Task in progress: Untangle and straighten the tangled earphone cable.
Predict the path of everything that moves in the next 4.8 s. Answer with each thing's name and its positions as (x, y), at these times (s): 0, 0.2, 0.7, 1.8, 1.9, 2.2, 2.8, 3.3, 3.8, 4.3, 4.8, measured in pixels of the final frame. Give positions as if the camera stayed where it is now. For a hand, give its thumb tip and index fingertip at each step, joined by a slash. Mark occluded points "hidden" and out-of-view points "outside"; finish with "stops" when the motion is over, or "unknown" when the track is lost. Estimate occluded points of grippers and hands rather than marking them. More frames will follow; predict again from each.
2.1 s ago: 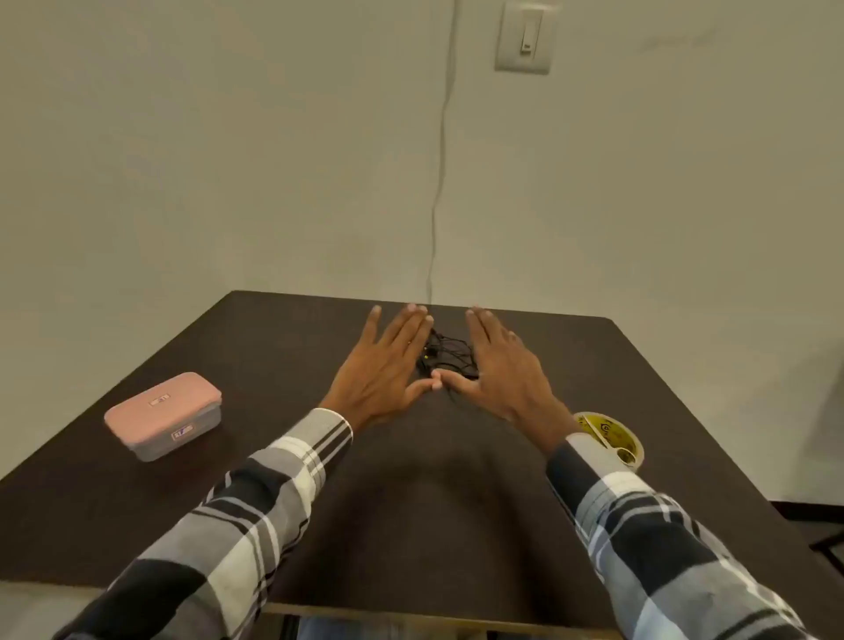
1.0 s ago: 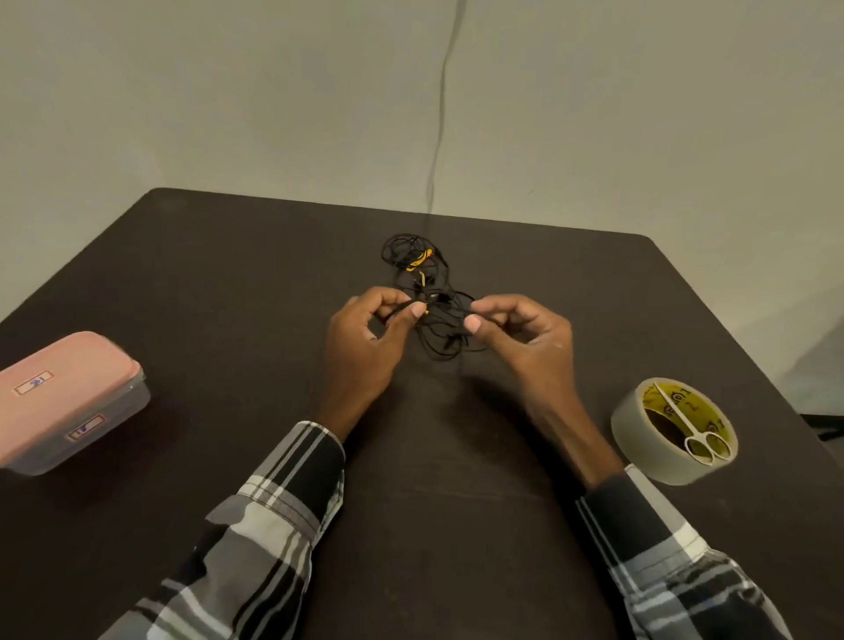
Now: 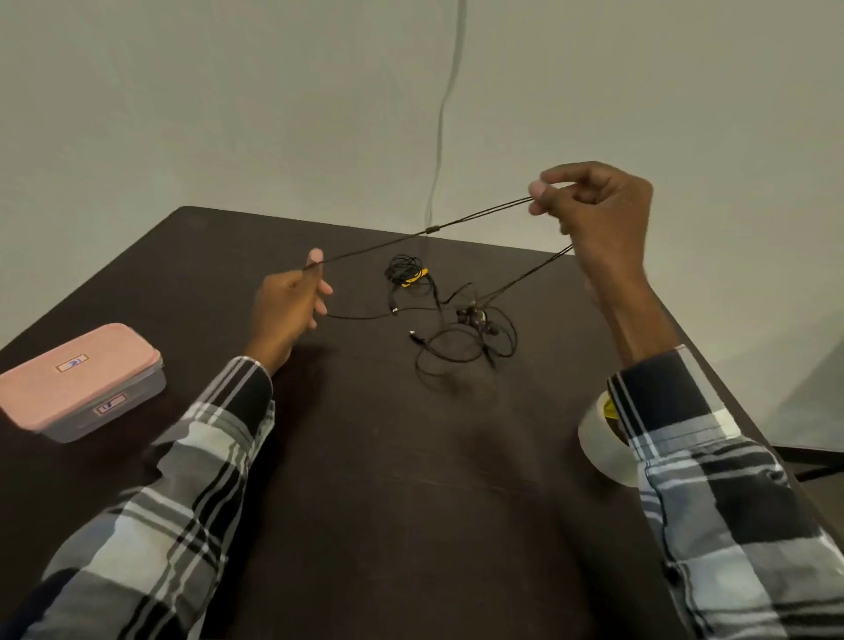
black earphones with gold-accented earbuds: (442, 228) (454, 186) (448, 276) (457, 225) (460, 227) (449, 201) (450, 188) (466, 204) (494, 192) (512, 232) (485, 344)
left hand: (317, 248)/(330, 295) (275, 203)/(311, 269) (304, 316)/(308, 264) (433, 265)/(421, 282) (410, 234)/(404, 252) (401, 142)/(393, 150) (440, 77)/(423, 88) (460, 129)/(445, 130) (485, 177)/(470, 191) (416, 142)/(407, 154) (468, 165)/(451, 176)
right hand: (534, 182)/(540, 183) (584, 166)/(586, 153) (513, 217)/(507, 207) (533, 228)/(515, 211) (543, 236)/(525, 227) (512, 272)/(496, 270) (476, 335)/(467, 335) (504, 308)/(494, 284) (498, 195)/(492, 192) (546, 270)/(538, 269) (529, 253)/(512, 242)

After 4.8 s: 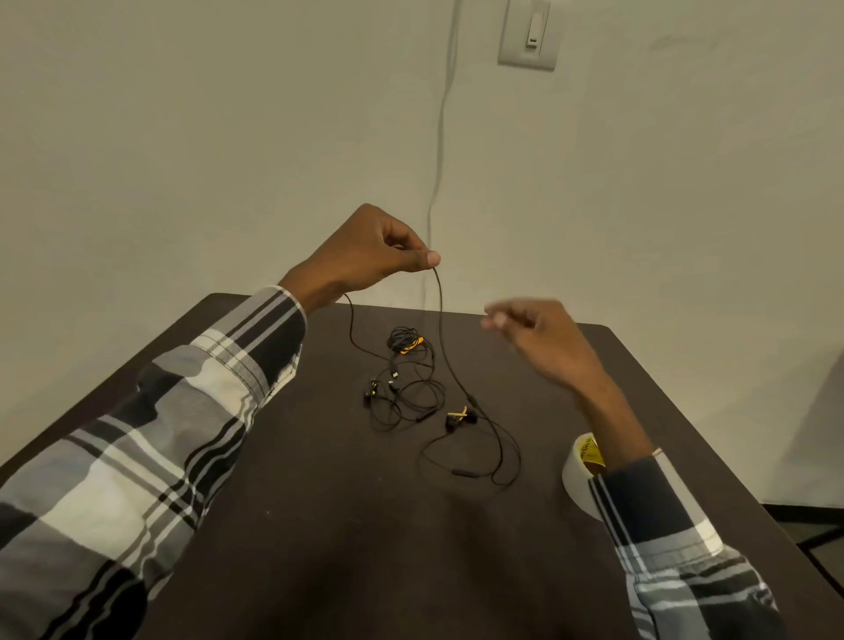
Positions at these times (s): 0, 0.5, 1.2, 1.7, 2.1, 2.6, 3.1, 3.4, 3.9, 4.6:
black earphones with gold-accented earbuds: (462, 389) (495, 347) (527, 382) (459, 371) (473, 359) (476, 392) (476, 392) (462, 385) (474, 406) (453, 395)
black earphones with yellow strap: (407, 367) (407, 367) (407, 367) (407, 367) (392, 362) (375, 365) (394, 359) (381, 350) (371, 346) (335, 377)
left hand: (441, 257)/(430, 266) (447, 237)/(442, 253) (381, 218)/(382, 233) (438, 243)/(436, 258) (401, 233)/(407, 249) (402, 225)/(406, 241) (445, 232)/(447, 246) (424, 242)/(431, 260) (405, 271)/(413, 287) (402, 258)/(409, 279)
right hand: (496, 318)/(483, 311) (487, 242)/(482, 247) (532, 297)/(522, 294) (440, 253)/(436, 250) (526, 220)/(523, 221) (522, 267)/(513, 262) (461, 242)/(454, 247) (501, 208)/(491, 211) (509, 269)/(512, 237) (460, 224)/(459, 236)

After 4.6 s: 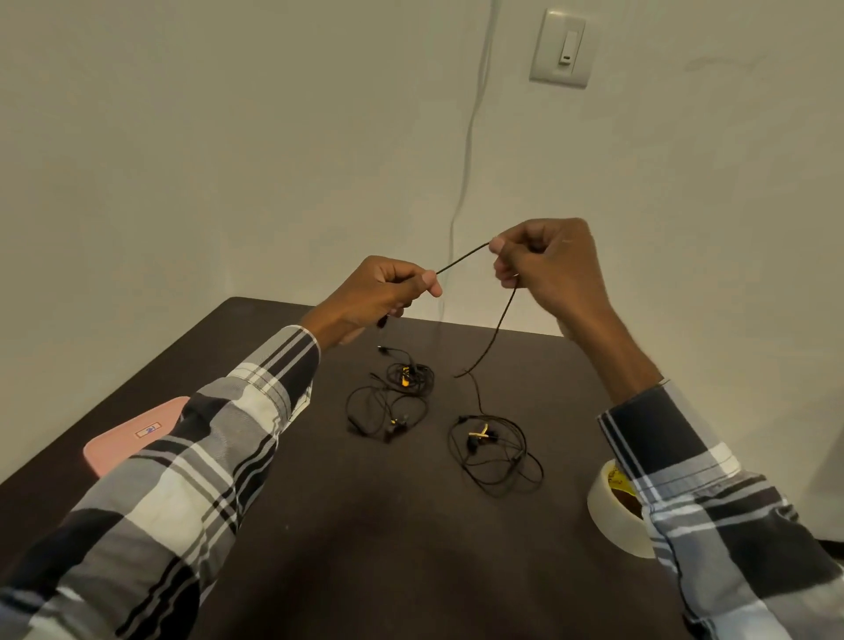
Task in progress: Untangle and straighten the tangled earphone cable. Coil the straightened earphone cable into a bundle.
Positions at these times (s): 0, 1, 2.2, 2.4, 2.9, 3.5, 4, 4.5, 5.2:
black earphones with gold-accented earbuds: (481, 416) (484, 423) (490, 437) (494, 433) (508, 424) (462, 403) (405, 341) (504, 384) (436, 345)
left hand: (433, 273)/(439, 294) (463, 327)/(487, 346) (442, 311)/(460, 331) (453, 338)/(464, 369) (453, 341)/(484, 359) (434, 273)/(473, 278) (414, 288)/(440, 286) (442, 336)/(459, 348) (447, 294)/(490, 309)
right hand: (495, 241)/(494, 253) (470, 254)/(475, 271) (445, 359)/(443, 373) (459, 341)/(469, 362) (457, 278)/(478, 294) (434, 338)/(423, 338) (416, 392)/(409, 408) (476, 284)/(485, 304) (463, 318)/(453, 320)

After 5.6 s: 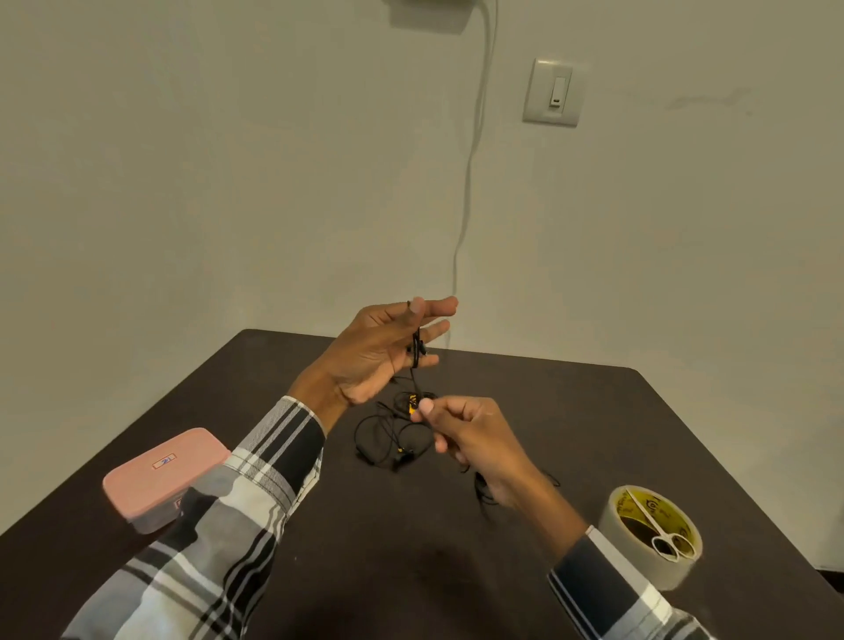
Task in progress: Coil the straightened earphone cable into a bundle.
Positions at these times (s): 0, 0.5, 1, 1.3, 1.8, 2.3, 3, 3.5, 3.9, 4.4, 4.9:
black earphones with gold-accented earbuds: (417, 354) (433, 369) (434, 382) (417, 341) (418, 376) (468, 384) (429, 344) (417, 378) (455, 370) (446, 405) (440, 387)
left hand: (424, 305)/(455, 310) (446, 359)/(463, 370) (449, 353)/(471, 375) (420, 295)/(452, 318) (444, 344)/(459, 354) (468, 402)/(481, 428) (426, 291)/(456, 307) (433, 342)/(448, 355) (456, 378)/(470, 391) (457, 373)/(473, 400) (447, 336)/(466, 357)
right hand: (424, 396)/(412, 419) (455, 356)/(465, 379) (445, 311)/(457, 327) (439, 348)/(429, 354) (432, 412)/(428, 428) (470, 351)/(482, 358) (436, 377)/(422, 383) (447, 410)/(440, 428) (483, 339)/(485, 357) (465, 333)/(465, 338) (445, 412)/(433, 404)

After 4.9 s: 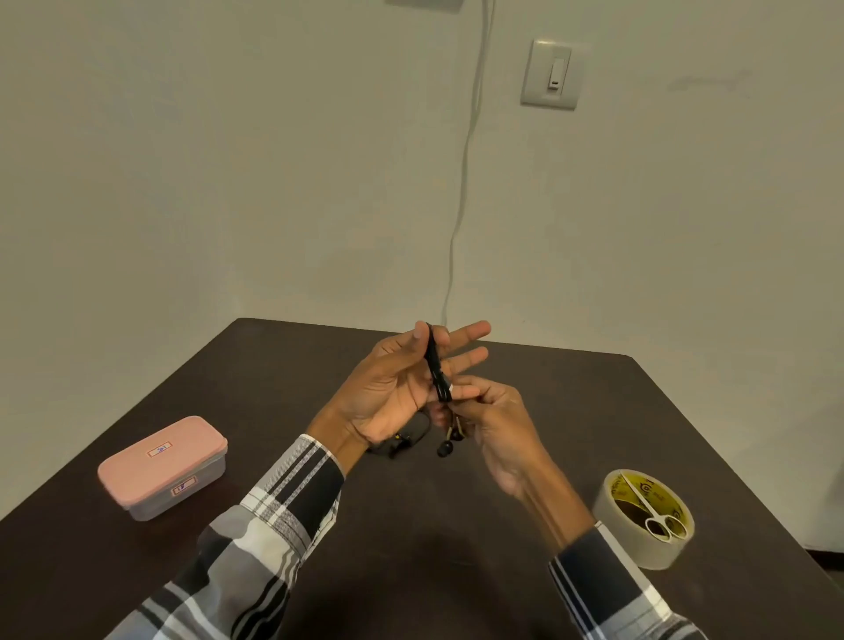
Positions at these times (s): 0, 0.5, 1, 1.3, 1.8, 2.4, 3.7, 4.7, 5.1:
black earphones with gold-accented earbuds: (438, 372) (435, 358) (458, 364) (463, 373) (460, 373) (446, 376) (448, 388) stops
left hand: (445, 321)/(464, 342) (428, 311)/(435, 339) (448, 323)/(451, 353) (455, 334)/(456, 361) (453, 331)/(446, 370) (443, 334)/(429, 375) (446, 344)/(433, 381) (450, 346)/(429, 384) (442, 343)/(431, 380)
right hand: (442, 398)/(431, 390) (433, 397)/(421, 385) (474, 374)/(435, 380) (467, 379)/(450, 385) (454, 391)/(447, 386) (464, 399)/(461, 392) (448, 388)/(441, 389) (470, 391)/(464, 399) (484, 388)/(485, 389)

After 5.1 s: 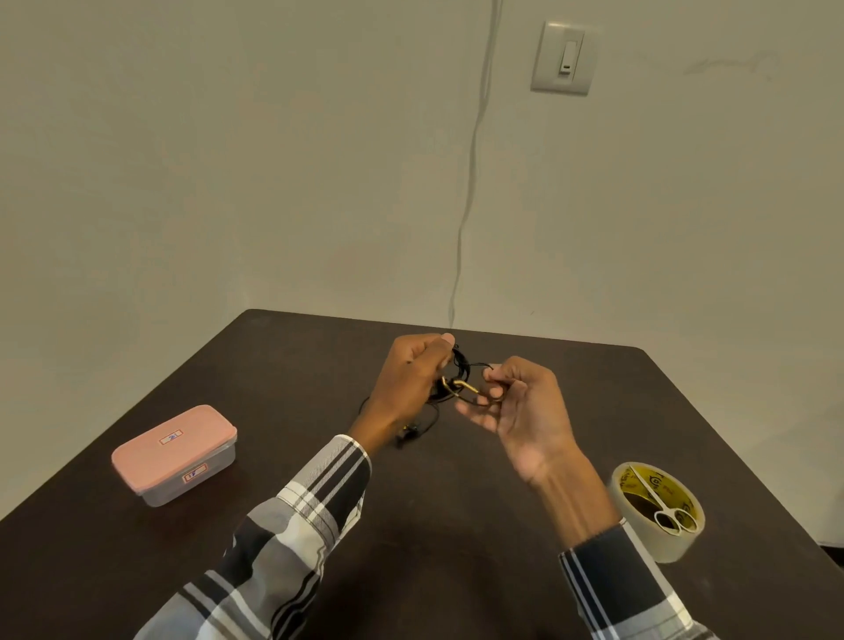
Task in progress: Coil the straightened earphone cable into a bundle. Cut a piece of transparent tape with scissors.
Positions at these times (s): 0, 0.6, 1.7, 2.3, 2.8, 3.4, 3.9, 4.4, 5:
black earphones with gold-accented earbuds: (454, 375) (441, 368) (456, 366) (453, 377) (457, 386) (459, 389) (431, 449) (413, 490) (416, 498)
left hand: (448, 333)/(437, 370) (423, 327)/(420, 358) (437, 332)/(458, 362) (446, 355)/(455, 350) (445, 373)/(454, 374) (441, 388)/(443, 381) (401, 442)/(403, 439) (389, 477)/(390, 474) (386, 463)/(386, 475)
right hand: (490, 378)/(491, 380) (462, 375)/(458, 373) (469, 372)/(460, 353) (471, 379)/(462, 359) (482, 380)/(470, 360) (484, 383)/(474, 364) (452, 443)/(463, 433) (432, 482)/(440, 485) (440, 450)/(452, 470)

